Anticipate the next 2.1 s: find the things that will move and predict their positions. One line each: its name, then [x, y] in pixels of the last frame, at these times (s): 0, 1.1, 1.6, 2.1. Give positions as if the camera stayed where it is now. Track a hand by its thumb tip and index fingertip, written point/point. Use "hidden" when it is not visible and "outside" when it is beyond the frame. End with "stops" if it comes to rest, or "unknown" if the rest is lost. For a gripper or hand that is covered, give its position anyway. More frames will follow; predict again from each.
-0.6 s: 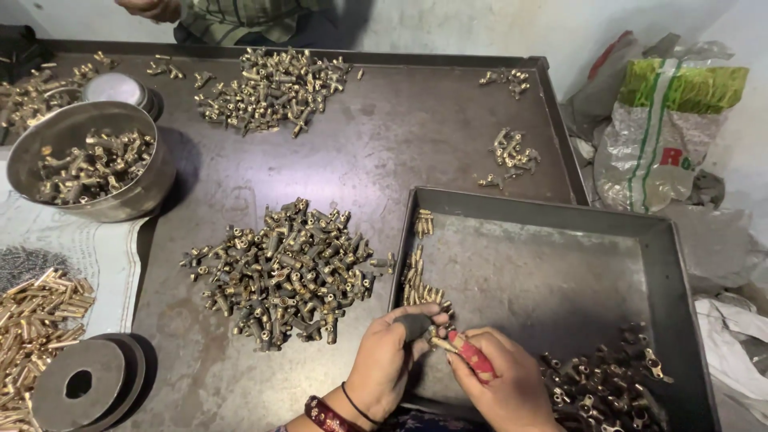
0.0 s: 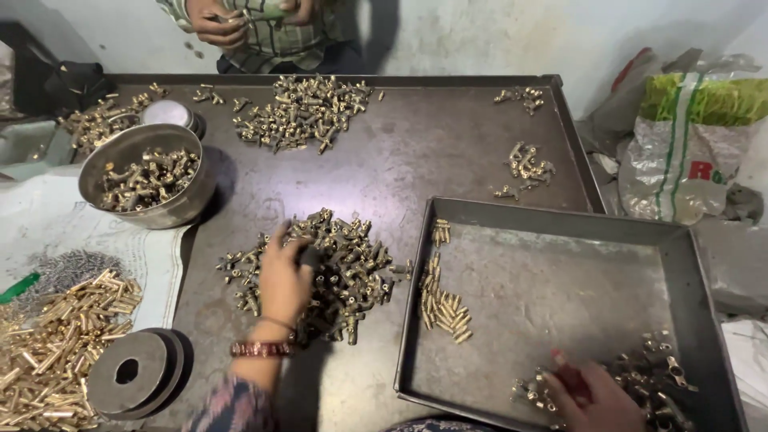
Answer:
red-handled screwdriver: [571, 379] [553, 393] [553, 385] [548, 379]
left hand: [314, 259]/[314, 244] [449, 246]/[446, 237] [441, 289]/[443, 261] [435, 291]/[436, 261]
right hand: [544, 378]/[554, 361] [541, 392]/[549, 378] stops

